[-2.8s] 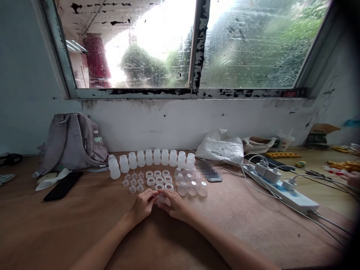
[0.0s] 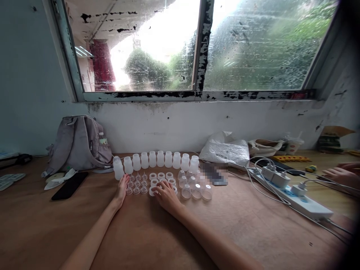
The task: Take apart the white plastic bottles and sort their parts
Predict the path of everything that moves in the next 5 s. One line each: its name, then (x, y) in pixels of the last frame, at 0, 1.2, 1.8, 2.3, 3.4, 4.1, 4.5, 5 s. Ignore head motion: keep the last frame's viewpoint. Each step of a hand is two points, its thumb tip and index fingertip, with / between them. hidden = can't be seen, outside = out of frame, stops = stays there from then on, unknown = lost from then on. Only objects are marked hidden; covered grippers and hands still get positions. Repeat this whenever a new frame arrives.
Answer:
white plastic bottle: (119, 170) (119, 170) (119, 170) (119, 170) (165, 203) (164, 212) (165, 215) (147, 205)
clear dome cap: (117, 160) (117, 160) (117, 160) (117, 160) (175, 194) (177, 202) (179, 205) (207, 191)
white screw ring: (118, 163) (118, 163) (118, 163) (118, 163) (172, 196) (173, 204) (175, 208) (155, 198)
left hand: (124, 176)/(129, 174) (160, 189)/(161, 179) (161, 180)/(160, 173) (140, 167)/(139, 159) (168, 211)/(169, 195) (168, 220)/(169, 206) (170, 226)/(169, 212) (154, 213)/(151, 204)
right hand: (156, 193)/(153, 190) (168, 187)/(163, 180) (164, 181)/(162, 175) (166, 185)/(159, 180) (173, 183)/(178, 197) (175, 187)/(182, 202) (177, 191)/(186, 206) (199, 177)/(204, 188)

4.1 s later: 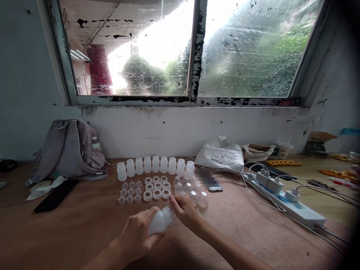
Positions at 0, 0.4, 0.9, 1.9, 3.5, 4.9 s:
white plastic bottle: (157, 224) (159, 228) (140, 217) (148, 213) (158, 203) (164, 188)
clear dome cap: (172, 212) (173, 216) (202, 200) (209, 212) stops
white screw ring: (168, 214) (169, 219) (149, 208) (155, 206) (150, 188) (159, 210)
clear silicone nipple: hidden hidden (153, 203) (159, 202) (147, 182) (158, 207)
left hand: (161, 234)/(163, 217) (163, 240)/(163, 224) (147, 225)/(145, 215) (153, 222)/(151, 206) (151, 192)/(157, 186) (162, 208)/(160, 195)
right hand: (170, 196)/(177, 212) (172, 200)/(181, 216) (194, 184)/(199, 196) (208, 210)/(206, 203) (159, 207)/(158, 200) (165, 194)/(165, 186)

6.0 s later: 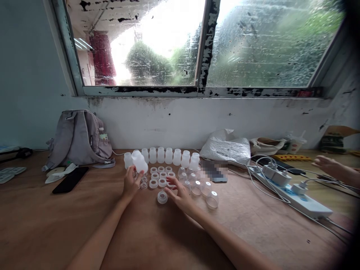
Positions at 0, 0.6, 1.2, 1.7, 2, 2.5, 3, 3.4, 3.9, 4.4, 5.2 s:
white plastic bottle: (139, 162) (120, 166) stops
clear silicone nipple: (163, 194) (162, 195) (162, 196) (165, 190) (164, 189) (162, 188) (160, 185) (119, 172) (123, 178) stops
left hand: (142, 171)/(140, 168) (122, 172)/(117, 169) (127, 168)/(124, 161) (167, 198)/(170, 188) (167, 199)/(168, 186) (163, 196)/(166, 184) (159, 190)/(161, 185) (123, 170)/(123, 171) (124, 177)/(123, 178) stops
right hand: (167, 189)/(166, 179) (162, 200)/(161, 195) (165, 197)/(164, 199) (168, 191)/(168, 195) (168, 193)/(163, 193) (168, 192)/(166, 184) (167, 193)/(165, 185) (166, 198)/(162, 189) (169, 200)/(165, 199) stops

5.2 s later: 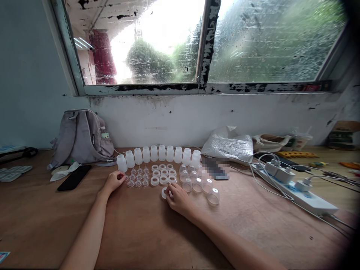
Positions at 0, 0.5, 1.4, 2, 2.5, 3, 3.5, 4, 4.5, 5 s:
white screw ring: (166, 193) (171, 188) (173, 188) (173, 188) (173, 187) (173, 188) (164, 194) (165, 196) (166, 197) (166, 191)
clear silicone nipple: (145, 182) (145, 182) (145, 182) (145, 182) (145, 181) (160, 190) (157, 181) (163, 193) (165, 194) (165, 188)
left hand: (126, 176)/(125, 177) (125, 173)/(125, 172) (132, 171)/(134, 171) (135, 173)/(137, 174) (145, 180)/(145, 178) (161, 189)/(162, 189) (157, 179)/(161, 183) (166, 198)/(166, 196) (165, 196)/(167, 196) (164, 183)/(166, 187)
right hand: (170, 195)/(168, 194) (174, 188)/(174, 189) (180, 180)/(178, 180) (181, 179)/(179, 178) (171, 197)/(174, 198) (173, 192)/(173, 184) (168, 197)/(166, 193) (167, 203)/(167, 194) (168, 202)/(168, 195) (167, 194)/(167, 189)

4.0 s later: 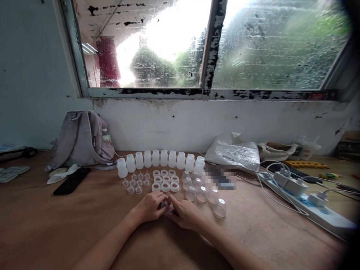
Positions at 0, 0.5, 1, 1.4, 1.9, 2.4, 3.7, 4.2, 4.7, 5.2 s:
white plastic bottle: (122, 168) (122, 168) (122, 168) (122, 168) (122, 168) (122, 168) (122, 168) (122, 168) (122, 167) (151, 180)
white screw ring: (168, 205) (168, 207) (169, 200) (169, 198) (171, 198) (173, 197) (169, 198) (168, 199) (168, 199) (178, 184)
clear silicone nipple: (165, 202) (167, 203) (168, 197) (169, 195) (171, 196) (173, 195) (168, 195) (168, 196) (167, 197) (179, 181)
left hand: (169, 207)/(168, 205) (167, 205)/(170, 206) (166, 191)/(168, 195) (167, 192)/(167, 195) (170, 202)/(170, 199) (171, 205)/(176, 204) (165, 196)/(166, 193) (134, 170)/(133, 167) (124, 170)/(119, 166) (148, 187)/(149, 176)
right hand: (170, 214)/(169, 204) (170, 213)/(170, 205) (170, 203)/(170, 197) (172, 197)/(173, 196) (175, 197)/(174, 193) (172, 198)/(173, 196) (169, 198)/(165, 193) (167, 202)/(166, 193) (167, 203)/(165, 194) (179, 186)/(178, 180)

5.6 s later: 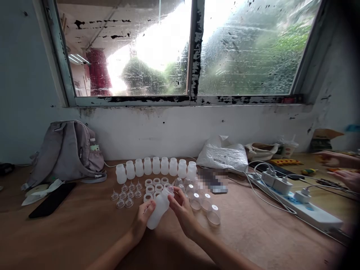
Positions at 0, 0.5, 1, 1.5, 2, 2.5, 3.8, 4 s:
white plastic bottle: (158, 211) (152, 216) (155, 206) (154, 207) (153, 216) (158, 215) (153, 206) (154, 206)
white screw ring: (168, 193) (166, 199) (165, 193) (163, 194) (164, 198) (168, 198) (163, 198) (163, 198)
left hand: (155, 203)/(159, 211) (151, 201)/(162, 216) (160, 208)/(160, 201) (157, 203)/(158, 200) (155, 205)/(163, 213) (164, 215)/(166, 212) (155, 213)/(154, 195) (155, 213)/(155, 195)
right hand: (170, 196)/(168, 189) (167, 202)/(163, 193) (167, 201)/(163, 190) (171, 198)/(166, 185) (169, 198)/(162, 193) (169, 199)/(164, 191) (184, 194)/(181, 191) (183, 197)/(183, 195)

